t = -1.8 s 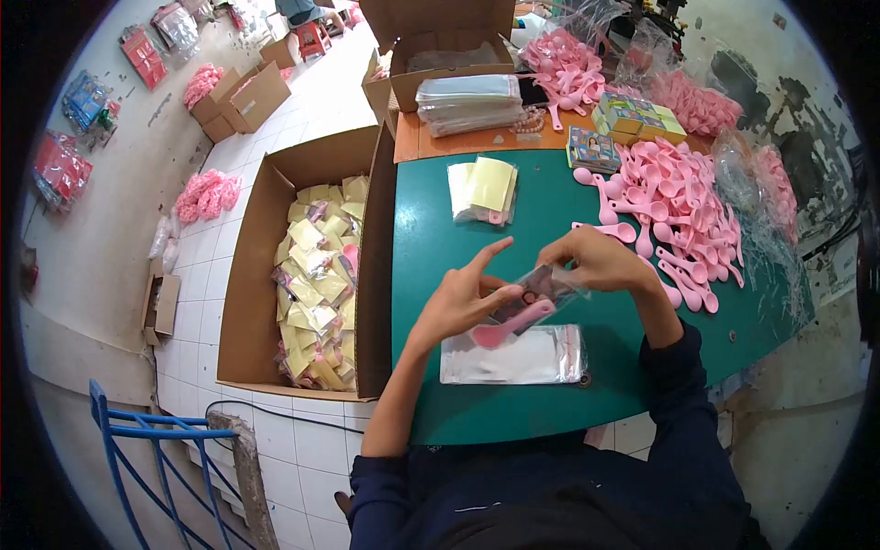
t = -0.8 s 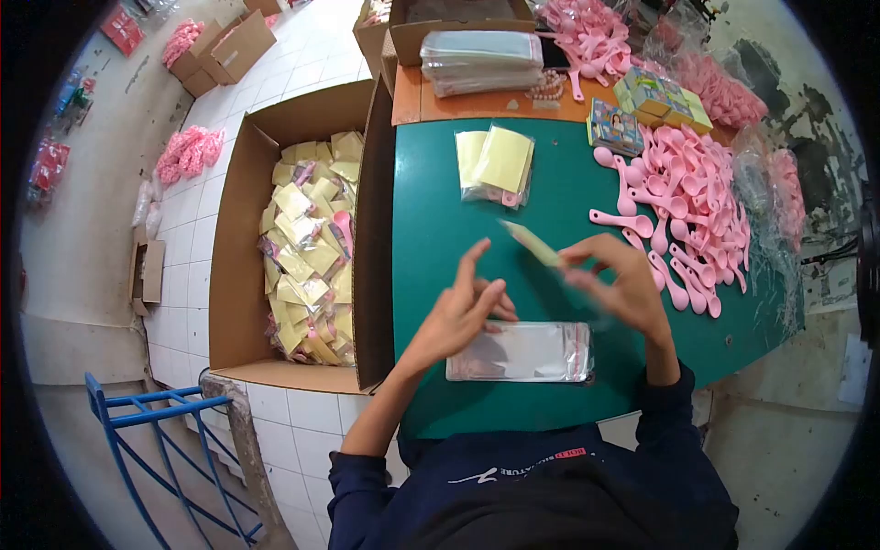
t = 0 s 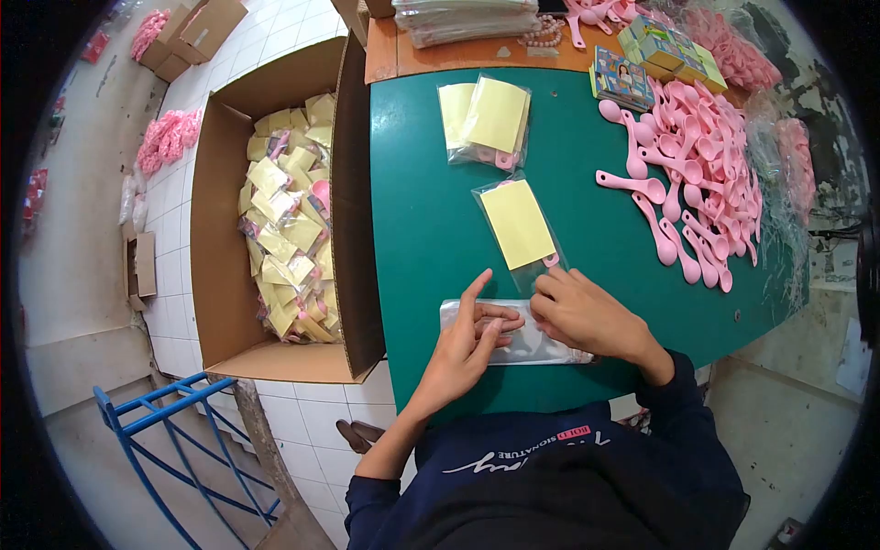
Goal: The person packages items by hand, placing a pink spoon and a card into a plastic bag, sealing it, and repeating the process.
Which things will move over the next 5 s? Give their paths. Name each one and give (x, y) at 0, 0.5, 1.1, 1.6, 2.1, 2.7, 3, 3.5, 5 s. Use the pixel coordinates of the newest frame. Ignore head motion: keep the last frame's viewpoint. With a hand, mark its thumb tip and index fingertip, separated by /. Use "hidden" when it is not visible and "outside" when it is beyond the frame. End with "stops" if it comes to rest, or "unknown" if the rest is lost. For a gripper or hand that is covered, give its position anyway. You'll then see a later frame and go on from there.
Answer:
clear bag with pink spoon and card: (520, 231) (514, 242) (510, 239) (515, 264) (516, 262) (509, 266) (510, 162) (530, 152) (530, 152)
clear plastic bag: hidden hidden hidden hidden hidden hidden hidden (527, 327) (593, 285)
pink plastic spoon: (631, 183) (631, 183) (631, 183) (631, 183) (631, 183) (631, 183) (631, 183) (645, 247) (583, 272)
left hand: (497, 320)/(487, 271) (514, 305)/(502, 250) (514, 305)/(531, 293) (498, 336)/(498, 302) (515, 324)/(507, 315) (508, 321)/(496, 287) (502, 220)/(491, 169) (558, 311)/(559, 296) (554, 291)/(573, 259)
right hand: (545, 326)/(544, 313) (534, 344)/(535, 328) (757, 202)/(762, 186) (545, 322)/(552, 309) (555, 299)/(559, 294) (547, 299)/(546, 270) (596, 204)/(596, 173) (654, 230)/(655, 211) (642, 70)/(641, 72)

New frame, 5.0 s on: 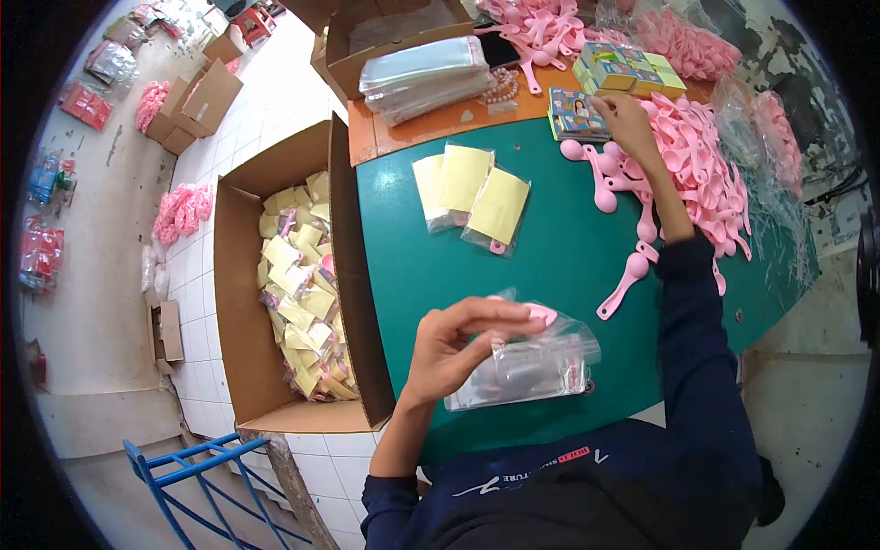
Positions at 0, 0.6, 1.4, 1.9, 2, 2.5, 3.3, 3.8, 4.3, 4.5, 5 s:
clear plastic bag: (539, 327) (495, 312) (521, 356) (527, 357) (530, 357) (492, 335) (493, 334) (497, 336) (506, 327) stops
pink plastic spoon: (536, 316) (489, 337) (513, 361) (512, 367) (521, 367) (517, 366) (511, 365) (519, 362) stops
picture card with yellow back: (577, 113) (593, 106) (532, 332) (519, 349) (520, 353) (489, 324) (492, 325) (494, 324) stops
left hand: (504, 337)/(519, 308) (475, 294)/(487, 289) (529, 323)/(513, 291) (484, 372)/(473, 316) (492, 380)/(479, 316) (487, 387)/(465, 343) (489, 387)/(504, 354) (477, 404)/(493, 388) (506, 382)/(501, 375) (503, 376)/(497, 372) (496, 375)/(487, 370)
right hand: (591, 103)/(593, 104) (619, 99)/(617, 88) (537, 325)/(543, 310) (555, 345)/(568, 335) (556, 344)/(564, 334) (522, 391)/(517, 369) (714, 196)/(702, 187) (533, 379)/(530, 366) (542, 368)/(542, 361) (537, 360)/(541, 356) (529, 355)/(533, 340)

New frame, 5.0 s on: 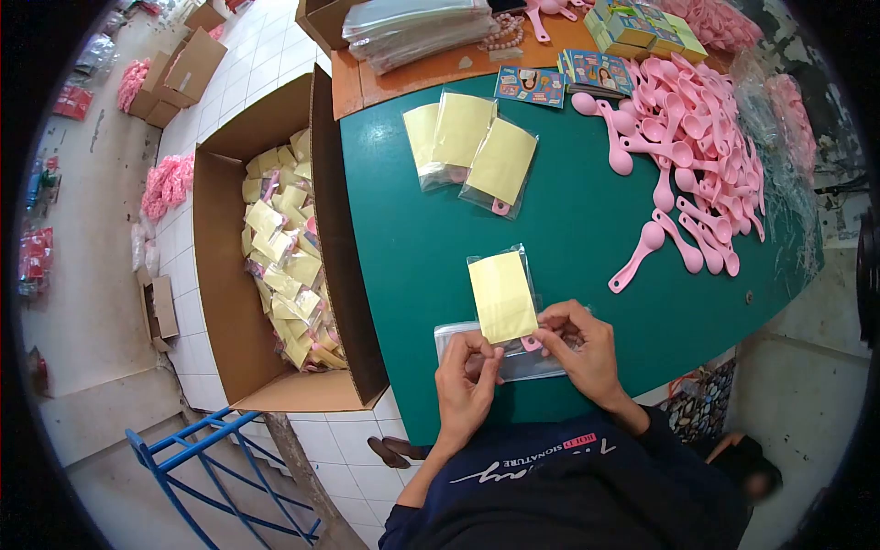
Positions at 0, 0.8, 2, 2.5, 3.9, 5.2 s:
clear bag with pink spoon and card: (500, 165) (467, 99) stops
clear bag with pink spoon and card: (462, 133) (418, 82) (410, 74) stops
clear bag with pink spoon and card: (419, 142) (384, 108) stops
clear plastic bag: (503, 300) (435, 126) stops
pink plastic spoon: (531, 342) hidden (454, 155) stops
picture card with yellow back: (503, 296) (435, 122) stops
picture card with yellow back: (529, 85) (529, 85) (529, 85) (529, 85) (544, 283) (588, 249)
clear plastic bag: hidden hidden (522, 351) (526, 343) (528, 332) (499, 309)
pink plastic spoon: (616, 142) (616, 142) hidden (607, 284) (512, 350) (492, 342)
left hand: (498, 353)/(489, 347) (451, 175)/(435, 136) (541, 339)/(539, 330) (531, 332)/(528, 304) (508, 311)/(528, 307) (474, 301)/(496, 300)
right hand: (535, 333)/(540, 316) (478, 151)/(480, 106) (594, 164)/(597, 137) (635, 252)/(633, 228) (549, 305)/(532, 255) (638, 244)/(625, 219)

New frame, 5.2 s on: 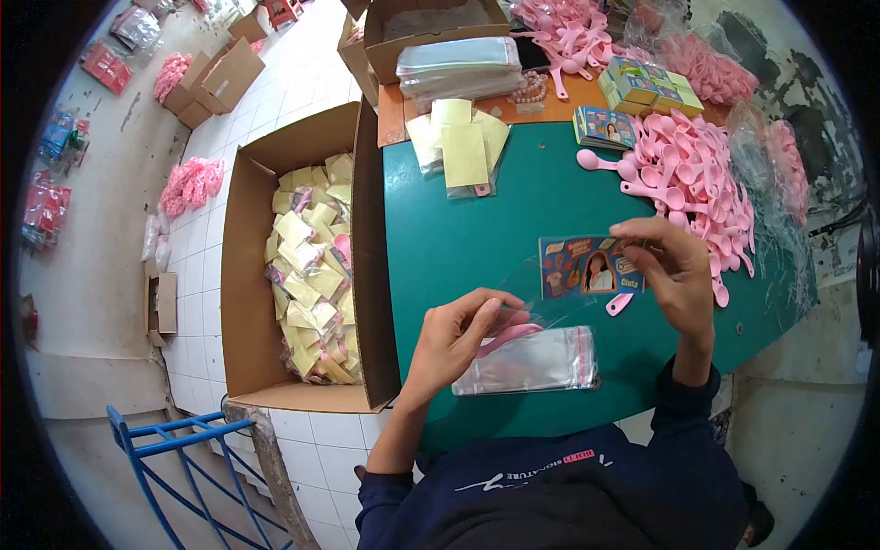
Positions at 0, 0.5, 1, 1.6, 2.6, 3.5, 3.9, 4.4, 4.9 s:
picture card with yellow back: (590, 265) (580, 304) (545, 328) (560, 328) (508, 250) (495, 257) stops
clear plastic bag: (516, 309) (529, 321) (537, 341) (560, 335) (509, 270) (498, 272) stops
pink plastic spoon: (509, 335) (512, 343) (521, 359) (547, 349) (522, 293) (517, 297) (515, 296) (513, 296) (508, 301)
left hand: (496, 299)/(513, 304) (511, 314)/(525, 315) (523, 329)/(522, 295) (514, 351)/(504, 282) (492, 329)/(472, 286) (492, 328)/(496, 289) (487, 330)/(481, 285) (483, 316)/(473, 275) (491, 331)/(511, 329)
right hand: (628, 251)/(618, 230) (612, 287)/(588, 274) (547, 324)/(539, 301) (576, 324)/(580, 314) (517, 347)/(519, 329) (599, 283)/(596, 263) (511, 358)/(511, 334) (523, 363)/(523, 348) (611, 263)/(586, 228)

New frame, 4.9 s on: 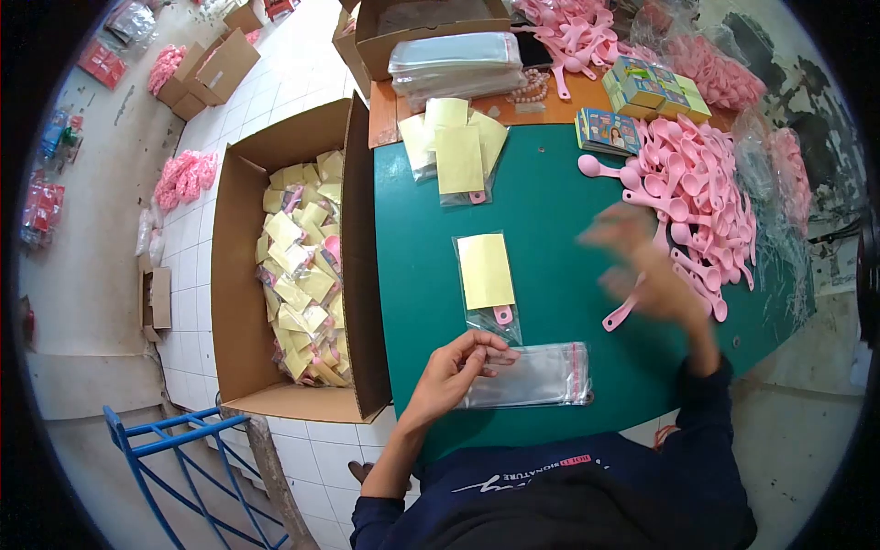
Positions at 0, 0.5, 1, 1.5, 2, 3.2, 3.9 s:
picture card with yellow back: (485, 271) (486, 270) (492, 269) (488, 277) (470, 269) (471, 272) (461, 147)
clear plastic bag: (488, 285) (488, 285) (495, 289) (489, 284) (471, 276) (472, 280) (464, 154)
pink plastic spoon: (502, 315) (508, 312) (513, 308) (515, 317) (502, 304) (500, 309) (487, 181)
left hand: (483, 349)/(503, 346) (479, 351)/(499, 351) (469, 349)/(464, 313) (485, 337)/(477, 330) (471, 327)/(466, 324) (465, 326)/(445, 289) (545, 362)/(546, 345)
right hand: (611, 283)/(586, 247) (521, 321)/(491, 296) (525, 327)/(524, 313) (523, 305)/(522, 303) (508, 315)/(511, 304) (505, 299)/(495, 276) (624, 328)/(609, 315)

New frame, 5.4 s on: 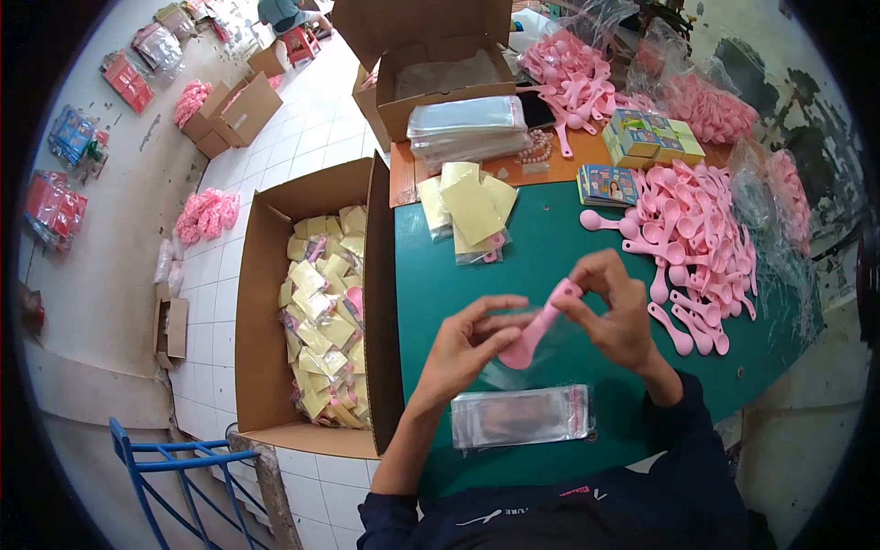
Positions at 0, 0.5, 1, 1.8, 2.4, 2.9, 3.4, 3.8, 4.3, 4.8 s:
pink plastic spoon: (539, 324) (485, 313) (479, 321) (485, 338) (503, 353) (504, 354) (517, 314) (524, 308) (512, 348) (516, 353)
clear plastic bag: (529, 351) (491, 312) (497, 301) (499, 319) (519, 338) (516, 339) (525, 303) (536, 304) (494, 331) (496, 332)
picture card with yellow back: (606, 184) (606, 184) (609, 184) (545, 280) (531, 324) (520, 322) (511, 293) (528, 295) (488, 318) (490, 320)
left hand: (519, 331)/(521, 299) (481, 267)/(506, 270) (475, 271)/(498, 274) (494, 290)/(511, 299) (516, 309)/(527, 304) (518, 308)/(508, 271) (487, 315)/(482, 274) (474, 326)/(457, 289) (481, 385)/(467, 347) (486, 383)/(469, 340)
right hand: (554, 301)/(574, 276) (539, 268)/(500, 281) (621, 179)/(633, 172) (567, 254)/(569, 238) (534, 315)/(544, 293) (531, 317)/(520, 307) (544, 289)/(549, 281) (551, 298)/(553, 287) (510, 397)/(508, 381) (499, 403)/(500, 391)

